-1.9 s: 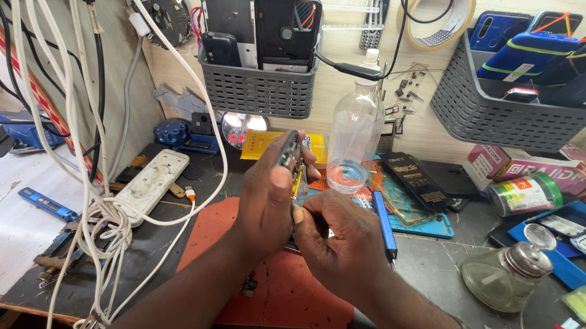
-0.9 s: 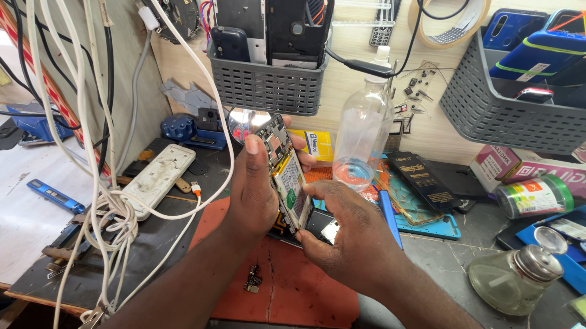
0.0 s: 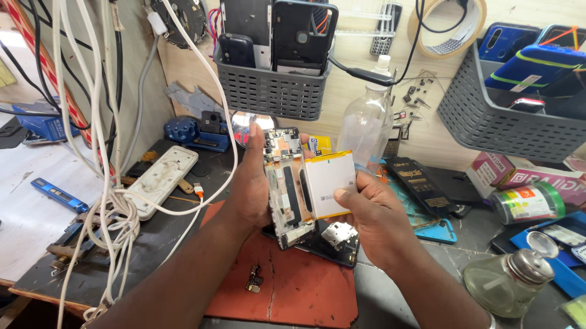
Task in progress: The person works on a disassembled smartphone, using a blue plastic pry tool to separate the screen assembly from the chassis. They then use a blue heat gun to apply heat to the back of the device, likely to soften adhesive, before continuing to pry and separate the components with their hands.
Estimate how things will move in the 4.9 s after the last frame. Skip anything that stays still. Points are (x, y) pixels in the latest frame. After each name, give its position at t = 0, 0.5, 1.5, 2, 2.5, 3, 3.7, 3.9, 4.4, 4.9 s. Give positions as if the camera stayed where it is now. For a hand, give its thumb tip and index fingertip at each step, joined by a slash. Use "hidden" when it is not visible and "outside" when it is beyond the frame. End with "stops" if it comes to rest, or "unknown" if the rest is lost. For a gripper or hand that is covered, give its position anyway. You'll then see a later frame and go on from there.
disassembled smartphone chassis: (287, 186) (277, 176) (309, 192) (313, 194) (312, 167) (315, 172) (287, 173) (290, 175) (293, 181) (288, 180)
white phone battery with yellow edges: (331, 185) (349, 215) (325, 251) stops
left hand: (248, 127)/(303, 137) (235, 121)/(290, 131) (288, 154)/(330, 153) (289, 159)/(336, 159) (311, 182)/(319, 141) (317, 190)/(324, 143) (246, 142)/(290, 129) (258, 146)/(298, 133) (254, 142)/(293, 133) (241, 136)/(288, 131)
right hand: (338, 190)/(324, 179) (355, 212)/(349, 213) (298, 222)/(311, 222) (310, 206)/(313, 224) (315, 204)/(316, 225) (322, 198)/(319, 224) (289, 228)/(295, 213) (291, 218)/(295, 210) (299, 210)/(308, 206) (306, 202)/(313, 207)

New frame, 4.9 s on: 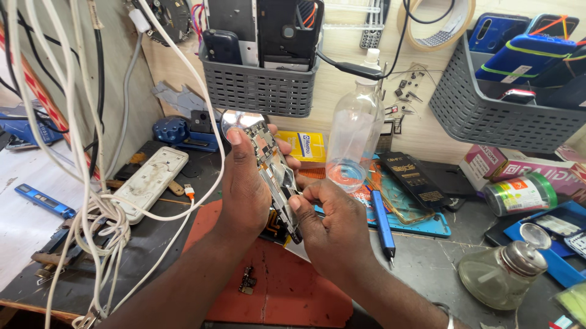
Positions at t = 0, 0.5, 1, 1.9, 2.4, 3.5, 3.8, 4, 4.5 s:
disassembled smartphone chassis: (277, 179) (299, 179) (296, 201) (299, 218) (305, 230) (306, 225) (307, 227) (306, 231) (302, 224)
left hand: (225, 136)/(276, 129) (272, 140)/(302, 151) (310, 201)/(319, 182) (317, 231)/(333, 188) (322, 246)/(337, 200) (328, 236)/(350, 203) (327, 241)/(347, 204) (326, 248)/(340, 203) (321, 193)/(337, 199)
right hand: (295, 201)/(304, 206) (313, 189)/(317, 198) (317, 191)/(325, 177) (309, 205)/(319, 169) (318, 208)/(325, 179) (315, 203)/(328, 180) (317, 207)/(328, 180) (318, 212)/(328, 175) (315, 206)/(322, 180)

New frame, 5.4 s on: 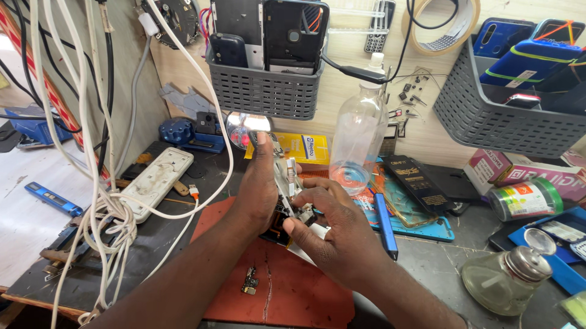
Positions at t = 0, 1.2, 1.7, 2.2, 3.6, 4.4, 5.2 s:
disassembled smartphone chassis: (287, 181) (283, 162) (284, 162) (300, 167) (321, 182) (303, 165) (302, 157)
left hand: (255, 138)/(291, 151) (307, 157)/(289, 145) (313, 162)/(278, 145) (311, 167)/(294, 147) (319, 190)/(318, 142) (302, 165)/(297, 135) (307, 165)/(291, 133)
right hand: (287, 228)/(296, 204) (306, 207)/(306, 197) (312, 199)/(301, 191) (328, 187)/(313, 187) (326, 197)/(321, 204) (317, 207)/(318, 194) (314, 195)/(306, 184)

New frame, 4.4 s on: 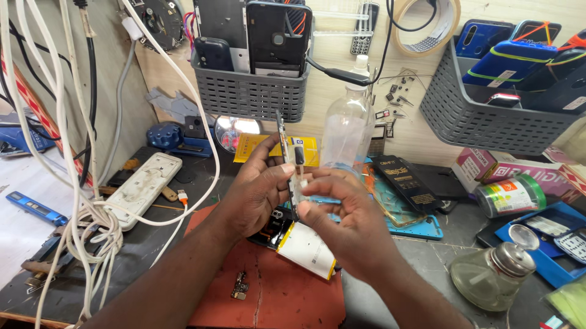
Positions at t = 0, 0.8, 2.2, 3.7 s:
disassembled smartphone chassis: (289, 166) (288, 158) (282, 170) (294, 180)
left hand: (287, 166)/(284, 136) (293, 167)/(277, 135) (284, 197)/(284, 143) (302, 223)/(302, 157)
right hand: (303, 209)/(304, 195) (300, 197)/(293, 186) (288, 209)/(294, 203) (305, 198)/(299, 201)

